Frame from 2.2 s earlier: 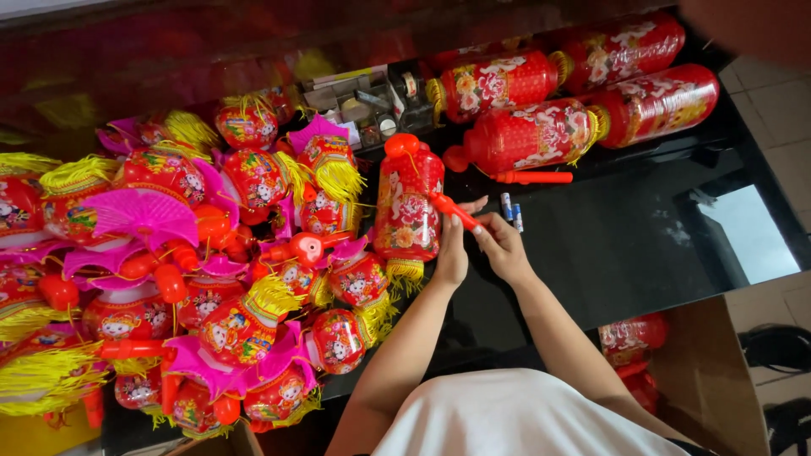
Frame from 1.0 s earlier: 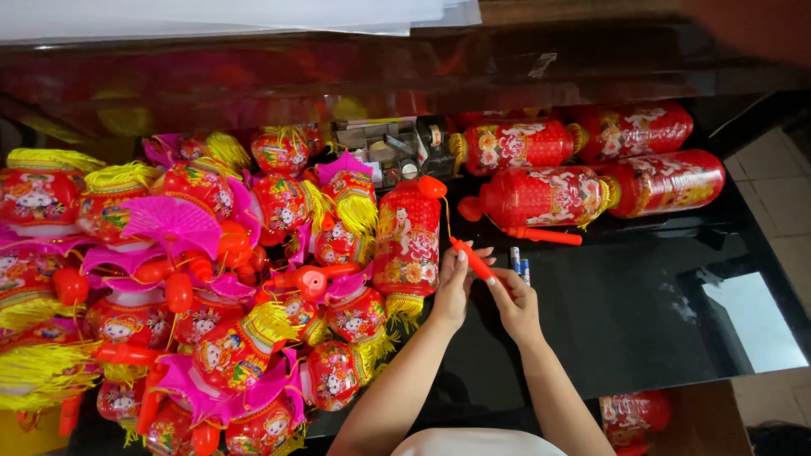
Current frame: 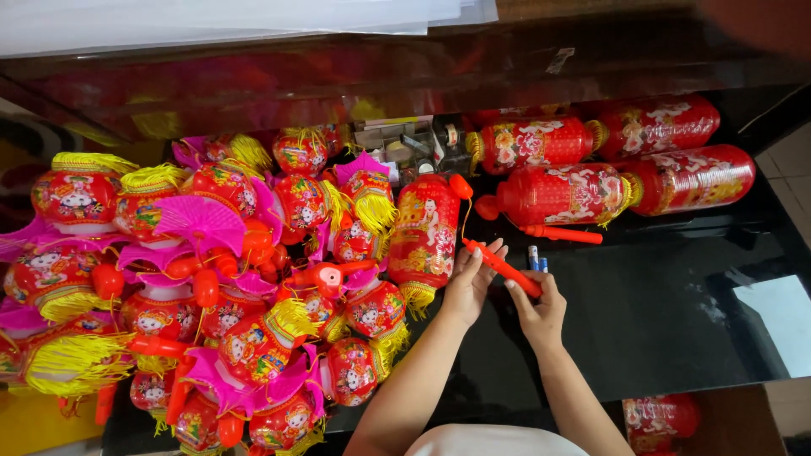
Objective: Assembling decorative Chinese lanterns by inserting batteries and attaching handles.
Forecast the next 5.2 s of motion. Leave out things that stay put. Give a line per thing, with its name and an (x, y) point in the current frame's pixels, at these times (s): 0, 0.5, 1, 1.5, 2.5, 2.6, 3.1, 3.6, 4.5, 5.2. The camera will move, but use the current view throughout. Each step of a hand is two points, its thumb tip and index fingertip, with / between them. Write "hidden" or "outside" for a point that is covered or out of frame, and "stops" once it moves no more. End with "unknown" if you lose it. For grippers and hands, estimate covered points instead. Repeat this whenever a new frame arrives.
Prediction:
red plastic lantern handle: (504, 269) (506, 268) (506, 266) (506, 267) (505, 266) (504, 267) (506, 263) (507, 263) (506, 266) (521, 264)
left hand: (479, 251)/(483, 244) (480, 249)/(483, 243) (476, 248)/(482, 242) (477, 248)/(484, 245) (477, 247)/(483, 246) (478, 246)/(484, 245) (478, 246)/(482, 243) (479, 247)/(483, 245) (478, 246)/(482, 245) (479, 253)/(487, 262)
right hand: (511, 282)/(524, 274) (515, 281)/(525, 272) (516, 279)/(526, 276) (513, 280)/(524, 271) (518, 275)/(519, 284) (518, 276)/(521, 284) (524, 276)/(532, 274) (521, 277)/(529, 274) (517, 280)/(529, 269) (533, 282)/(534, 265)

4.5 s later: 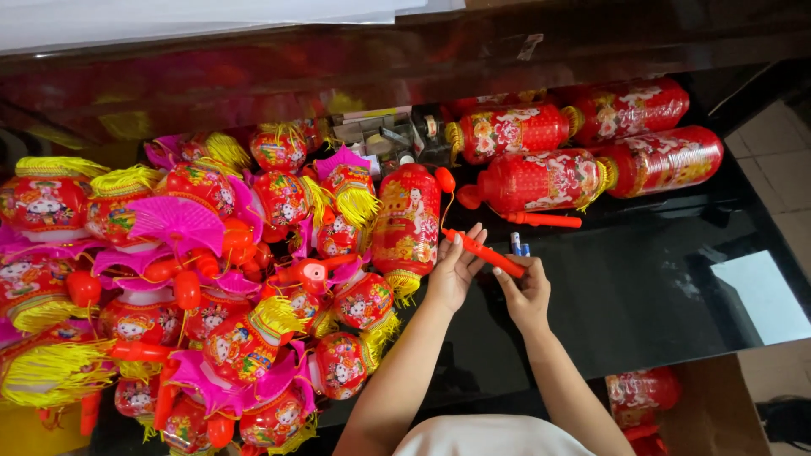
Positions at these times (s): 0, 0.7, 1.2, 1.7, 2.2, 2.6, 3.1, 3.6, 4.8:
red plastic lantern handle: (487, 255) (500, 252) (477, 260) (474, 262) (477, 266) (477, 265) (485, 269) (493, 278) (491, 273)
blue and white battery: (525, 251) (525, 251) (530, 265) hidden hidden hidden hidden (530, 256) (524, 267)
left hand: (458, 236)/(463, 235) (460, 243)/(468, 252) (473, 246)/(468, 250) (475, 243)/(467, 250) (478, 248)/(477, 255) (478, 246)/(477, 252) (488, 250)/(486, 255) (503, 265)/(498, 265) (499, 256)/(484, 260)
right hand: (497, 268)/(510, 256) (513, 269)/(513, 252) (512, 256)/(524, 237) (503, 241)/(513, 231) (504, 245)/(511, 242) (499, 247)/(509, 248) (515, 243)/(517, 225) (544, 231)/(542, 232) (528, 237)/(529, 229)

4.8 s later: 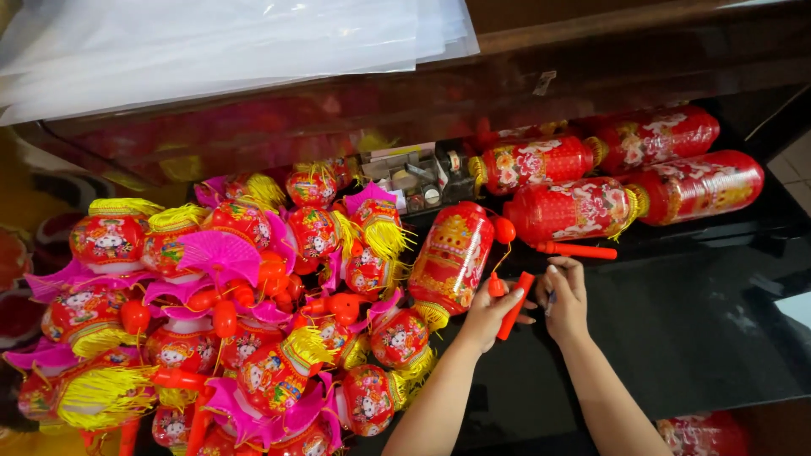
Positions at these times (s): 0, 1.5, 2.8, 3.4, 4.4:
blue and white battery: hidden (556, 264) (548, 279) (546, 281) hidden
left hand: (523, 289)/(507, 292) (522, 290)/(505, 292) (532, 300)/(511, 295) (532, 302)/(511, 296) (515, 279)/(502, 286)
right hand: (552, 269)/(552, 260) (556, 266)/(554, 245) (552, 276)/(540, 267) (556, 269)/(556, 254) (513, 304)/(519, 272)

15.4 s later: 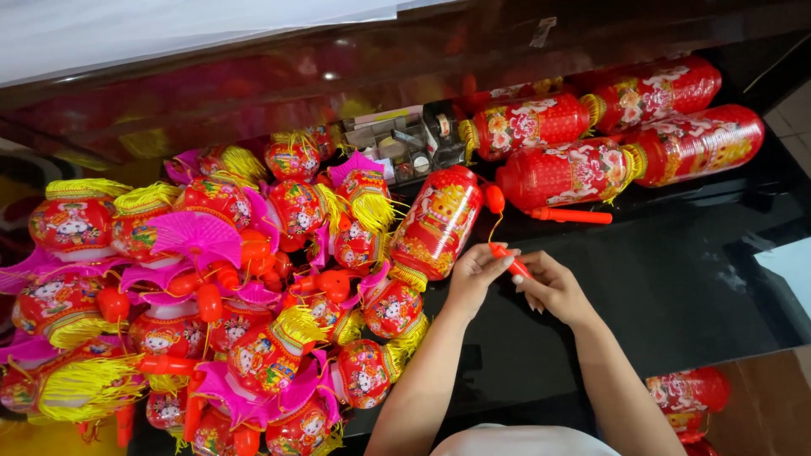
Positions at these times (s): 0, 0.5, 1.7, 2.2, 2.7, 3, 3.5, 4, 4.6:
red cylindrical lantern with yellow tassel: (437, 223) (437, 223) (437, 223) (437, 223) (437, 223) (437, 223) (437, 223) (445, 215) (489, 279)
red plastic lantern handle: (517, 267) (519, 270) (512, 270) (513, 268) (514, 268) (514, 268) (527, 265) (524, 265) (546, 283)
left hand: (516, 259)/(508, 242) (518, 260)/(509, 246) (512, 259)/(501, 245) (518, 262)/(509, 243) (517, 260)/(508, 249) (517, 259)/(509, 249) (528, 304)/(490, 258) (464, 250)/(411, 204) (475, 303)/(475, 280)
right hand: (516, 278)/(514, 264) (517, 282)/(520, 275) (516, 269)/(513, 288) (518, 268)/(523, 293) (518, 265)/(520, 291) (519, 266)/(517, 288) (530, 261)/(518, 270) (524, 265)/(518, 276) (550, 279)/(536, 276)

